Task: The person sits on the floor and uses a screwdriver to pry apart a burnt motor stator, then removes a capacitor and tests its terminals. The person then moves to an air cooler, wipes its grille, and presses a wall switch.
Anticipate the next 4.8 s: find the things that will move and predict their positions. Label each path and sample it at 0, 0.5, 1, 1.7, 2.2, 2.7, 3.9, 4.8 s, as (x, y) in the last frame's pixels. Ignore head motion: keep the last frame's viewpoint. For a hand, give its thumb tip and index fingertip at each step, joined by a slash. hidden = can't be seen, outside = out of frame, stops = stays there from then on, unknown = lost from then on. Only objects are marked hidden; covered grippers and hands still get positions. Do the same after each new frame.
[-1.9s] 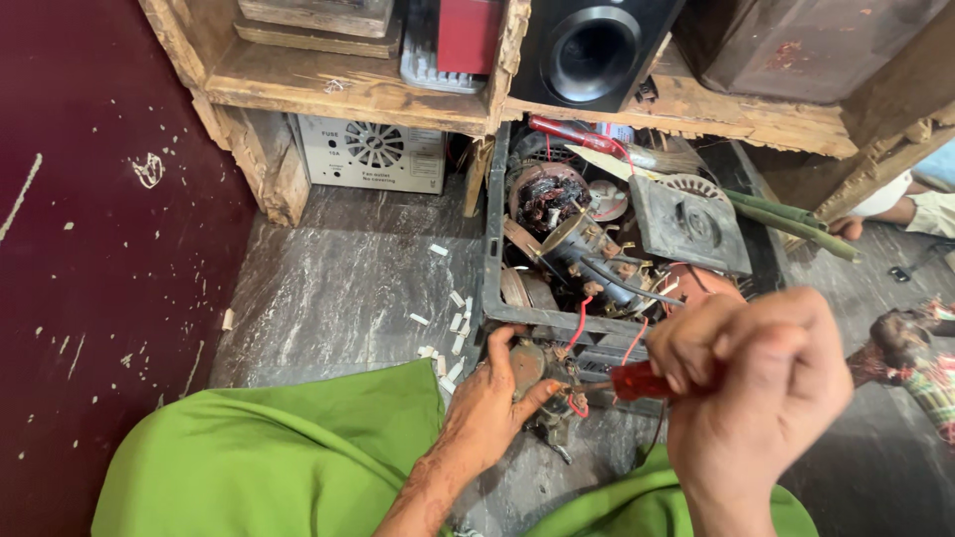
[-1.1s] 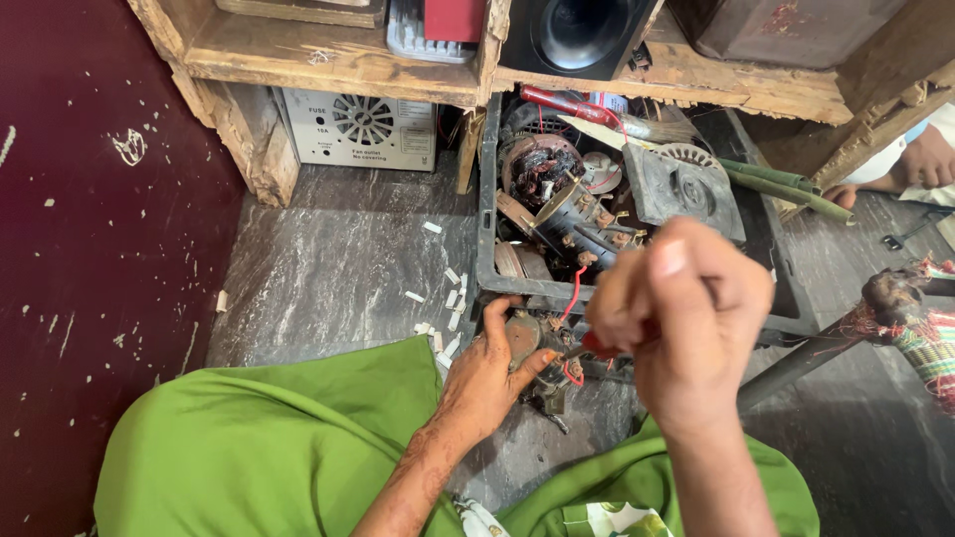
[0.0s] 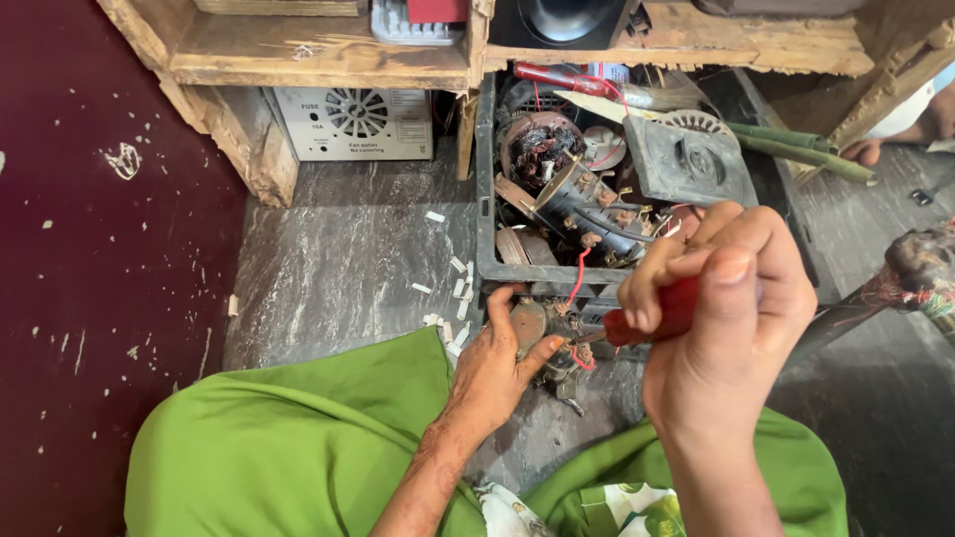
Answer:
red-handled screwdriver: (634, 322) (638, 322) (646, 307) (599, 324) (635, 282) (610, 321) (609, 296) (615, 282)
right hand: (735, 272)/(689, 300) (771, 202)/(709, 274) (790, 191)/(724, 270) (696, 170)/(667, 293) (703, 167)/(622, 295) (614, 245)/(586, 328) (672, 187)/(627, 288) (692, 171)/(614, 254)

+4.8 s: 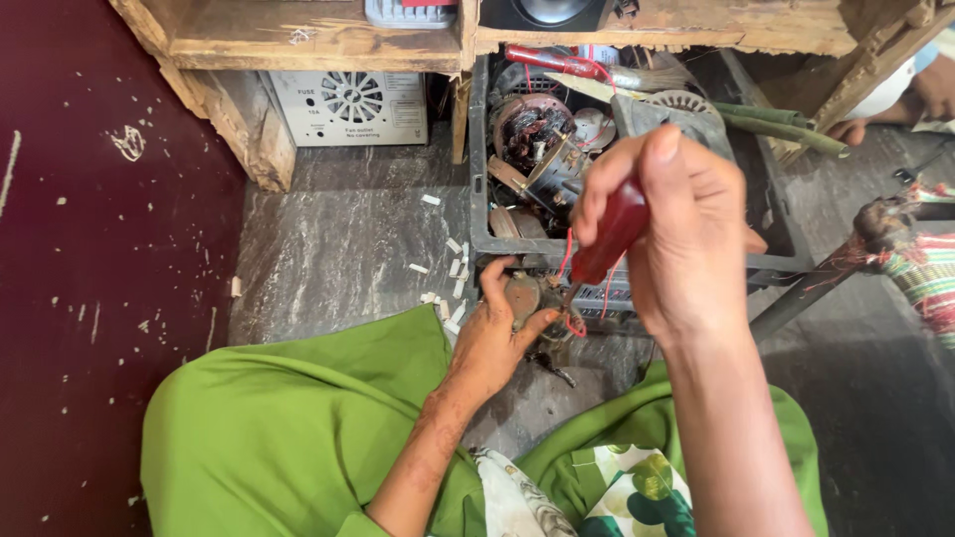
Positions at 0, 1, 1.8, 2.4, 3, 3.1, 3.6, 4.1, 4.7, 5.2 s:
red-handled screwdriver: (604, 246) (644, 241) (616, 269) (564, 269) (622, 246) (625, 243) (591, 287) (605, 269) (614, 261) (592, 274)
right hand: (675, 134)/(604, 220) (811, 128)/(708, 179) (617, 158)/(610, 307) (550, 303)/(541, 244) (647, 244)/(646, 195) (645, 241)/(668, 192) (648, 307)/(590, 234) (687, 289)/(606, 205) (617, 263)/(627, 208) (615, 266)/(589, 210)

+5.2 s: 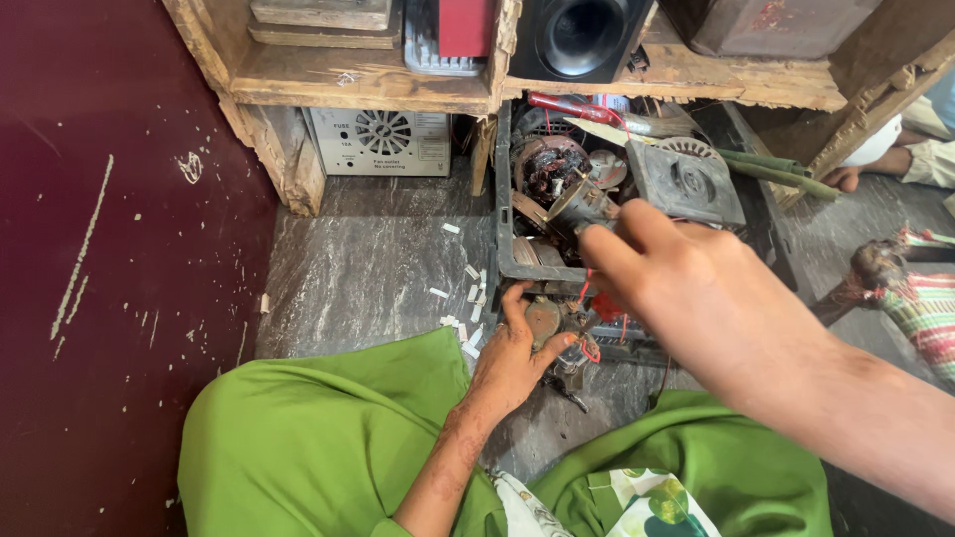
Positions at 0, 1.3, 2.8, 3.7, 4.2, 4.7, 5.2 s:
red-handled screwdriver: (607, 304) (627, 316) (662, 343) (683, 282) (697, 243) (675, 241) (661, 250)
small rusty motor assembly with red wires: (557, 334) (552, 334) (553, 326) (565, 339) (569, 347) stops
left hand: (570, 337)/(523, 284) (558, 341)/(523, 290) (555, 330)/(521, 281) (585, 343)/(584, 311) stops
right hand: (629, 298)/(605, 245) (629, 345)/(650, 291) (666, 363)/(671, 324) (636, 314)/(643, 313) (623, 294)/(625, 288) (605, 297)/(606, 298) (608, 310)/(610, 312)

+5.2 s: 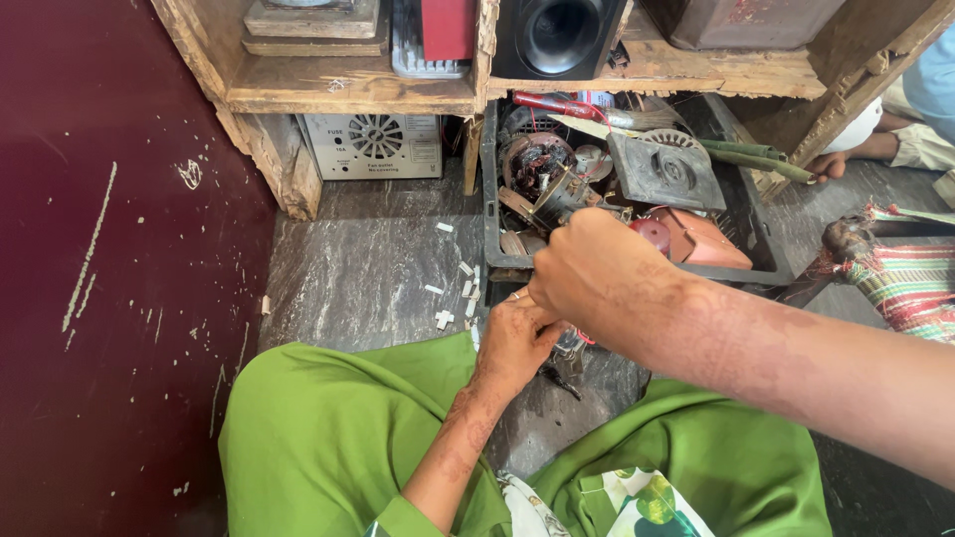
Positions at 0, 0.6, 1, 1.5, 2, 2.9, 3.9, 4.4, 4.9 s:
red-handled screwdriver: (645, 239) (579, 287) (575, 271) (578, 275) (580, 273) (605, 293) (912, 288) outside (801, 58)
small rusty motor assembly with red wires: (566, 343) (560, 342) (559, 344) (560, 344) (559, 345) (533, 314) (570, 134) stops
left hand: (566, 323)/(573, 308) (568, 328)/(570, 308) (569, 327)/(565, 309) (570, 329)/(566, 313) (569, 330)/(566, 313) (587, 338)/(504, 282) (507, 178)/(490, 140) outside (501, 77)/(505, 62)
right hand: (598, 299)/(600, 301) (585, 293)/(582, 252) (588, 289)/(587, 260) (576, 290)/(569, 259) (587, 282)/(573, 240) (595, 286)/(621, 249) (934, 281)/outside outside (794, 48)/outside

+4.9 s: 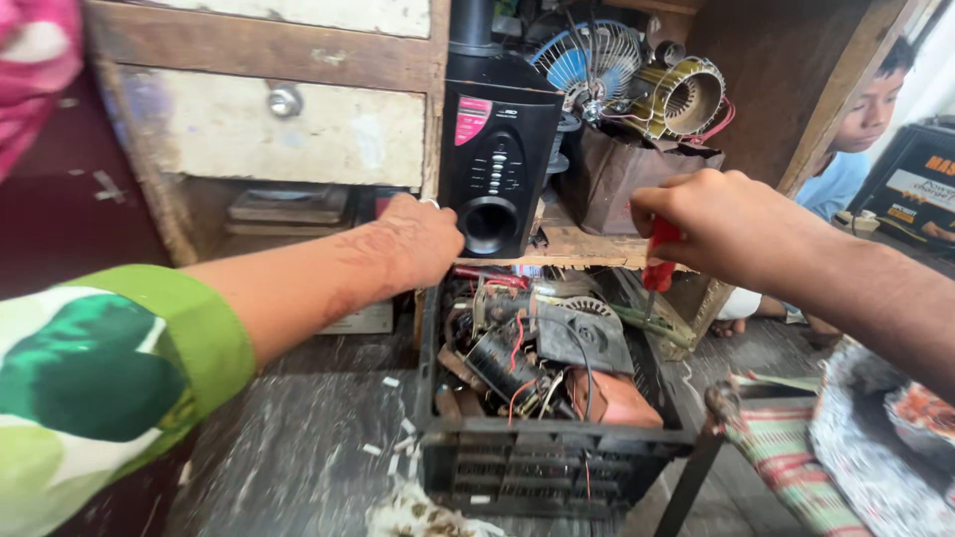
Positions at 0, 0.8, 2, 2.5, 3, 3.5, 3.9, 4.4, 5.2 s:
red-handled screwdriver: (660, 261) (635, 309) outside outside hidden hidden hidden hidden hidden
paintbrush with red handle: (528, 283) (552, 344) hidden outside hidden hidden hidden hidden hidden
left hand: (442, 262)/(446, 250) (544, 373)/(558, 361) unknown
right hand: (652, 255)/(648, 221) (649, 319)/(646, 309) (392, 65)/(446, 37) outside unknown

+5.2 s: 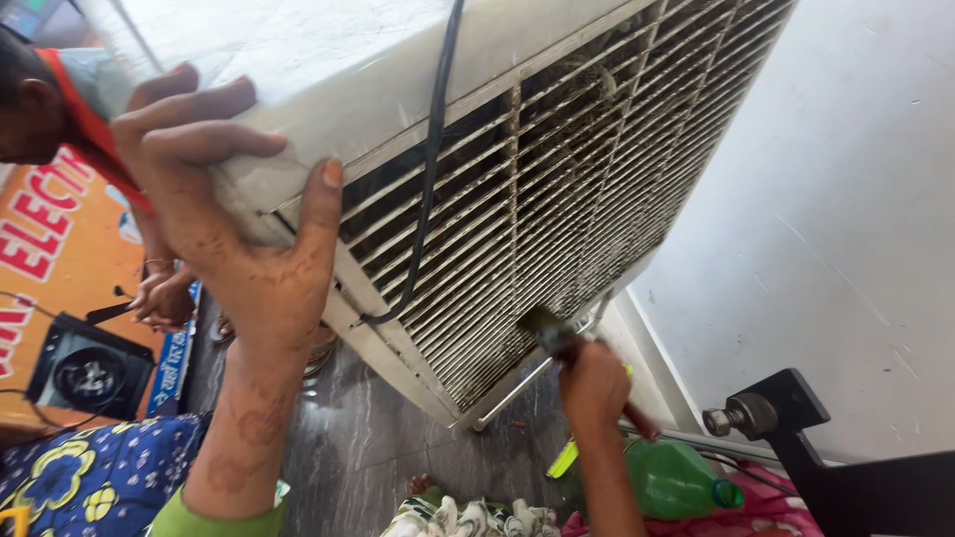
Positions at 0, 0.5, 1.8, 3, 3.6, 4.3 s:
paintbrush with red handle: (564, 343) (571, 239) (516, 359) (593, 212) (588, 274) (586, 323)
left hand: (336, 167)/(274, 153) (323, 149)/(284, 140) (346, 145)/(311, 149) (371, 136)/(333, 130) (370, 132)/(330, 120) (518, 240)/(569, 197)
right hand: (577, 359)/(572, 337) (575, 283)/(585, 235) (528, 391)/(528, 357) (598, 267)/(592, 228) (589, 291)/(590, 287) (580, 319)/(574, 320)

